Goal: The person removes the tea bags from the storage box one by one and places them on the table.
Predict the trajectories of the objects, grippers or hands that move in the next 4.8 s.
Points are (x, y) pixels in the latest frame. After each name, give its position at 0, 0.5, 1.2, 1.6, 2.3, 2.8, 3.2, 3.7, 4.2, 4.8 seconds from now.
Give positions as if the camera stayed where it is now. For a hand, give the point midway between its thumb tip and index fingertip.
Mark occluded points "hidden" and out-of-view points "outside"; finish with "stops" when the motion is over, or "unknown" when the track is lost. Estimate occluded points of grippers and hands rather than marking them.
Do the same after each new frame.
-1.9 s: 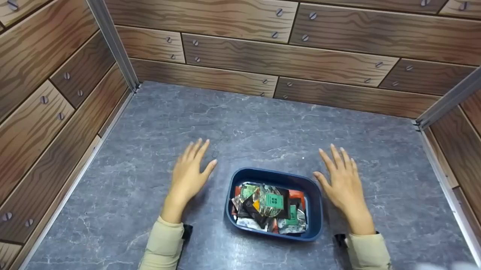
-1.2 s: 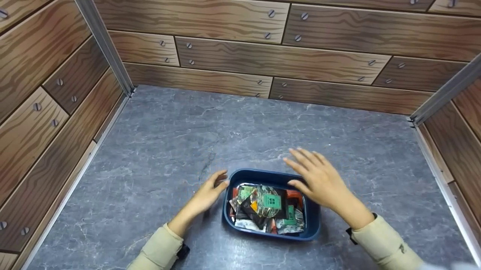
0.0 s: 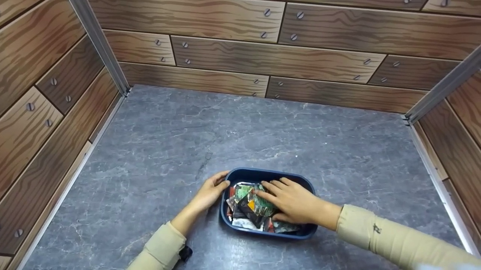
dark tea bag with green label: (264, 202) (264, 201) (260, 189) (264, 158) (276, 135) (281, 129) (278, 131) (279, 130) stops
right hand: (269, 207) (269, 205) (265, 194) (269, 165) (281, 141) (286, 135) (285, 135) (285, 131) (280, 141) (267, 168)

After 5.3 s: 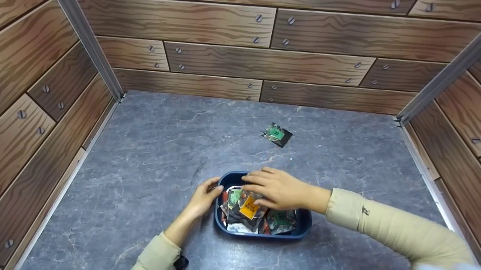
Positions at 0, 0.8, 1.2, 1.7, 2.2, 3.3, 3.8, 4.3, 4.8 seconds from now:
black tea bag with orange label: (250, 208) (249, 213) (249, 214) (251, 212) (260, 191) (300, 144) (305, 139) (299, 138) (299, 137)
right hand: (255, 197) (252, 220) (251, 221) (251, 217) (260, 196) (299, 149) (304, 143) (300, 141) (300, 141)

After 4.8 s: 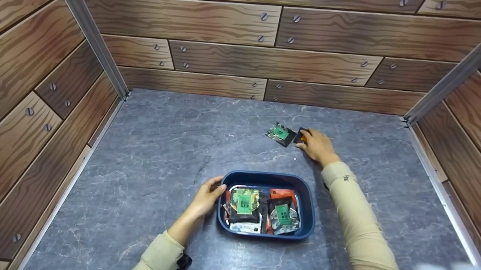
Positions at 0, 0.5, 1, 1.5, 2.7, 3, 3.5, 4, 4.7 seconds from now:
right hand: (304, 141) (307, 139) (297, 143) (280, 159) (245, 217) (245, 216) (245, 216) (244, 218) (251, 203)

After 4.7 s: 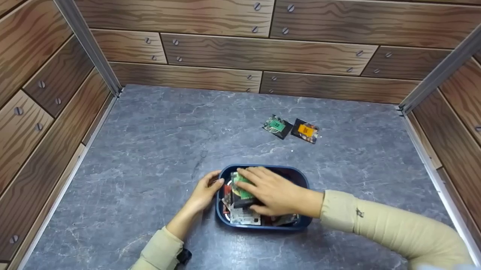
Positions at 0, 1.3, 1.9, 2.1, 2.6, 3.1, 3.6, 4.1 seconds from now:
black and yellow tea bag with light green label: (243, 190) (294, 137) (323, 128) (328, 127) (331, 132) (331, 135) (330, 135) (327, 136)
right hand: (250, 196) (296, 146) (323, 134) (329, 133) (333, 137) (333, 138) (331, 138) (326, 139)

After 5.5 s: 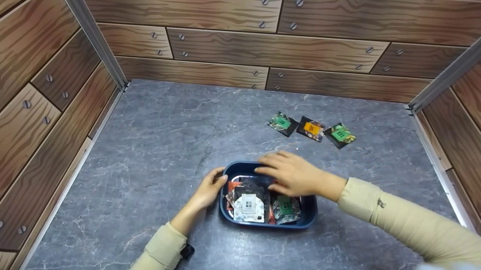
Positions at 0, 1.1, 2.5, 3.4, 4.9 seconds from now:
white and black tea bag: (249, 205) (247, 209) (245, 199) (291, 152) (361, 134)
right hand: (268, 181) (255, 216) (254, 200) (299, 158) (367, 137)

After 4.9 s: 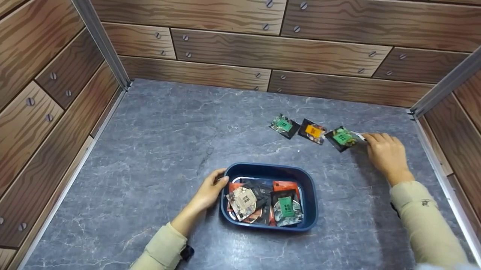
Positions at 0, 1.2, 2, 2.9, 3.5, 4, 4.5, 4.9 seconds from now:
right hand: (369, 140) (371, 150) (370, 152) (343, 151) (319, 156) (293, 172) (274, 182) (255, 196)

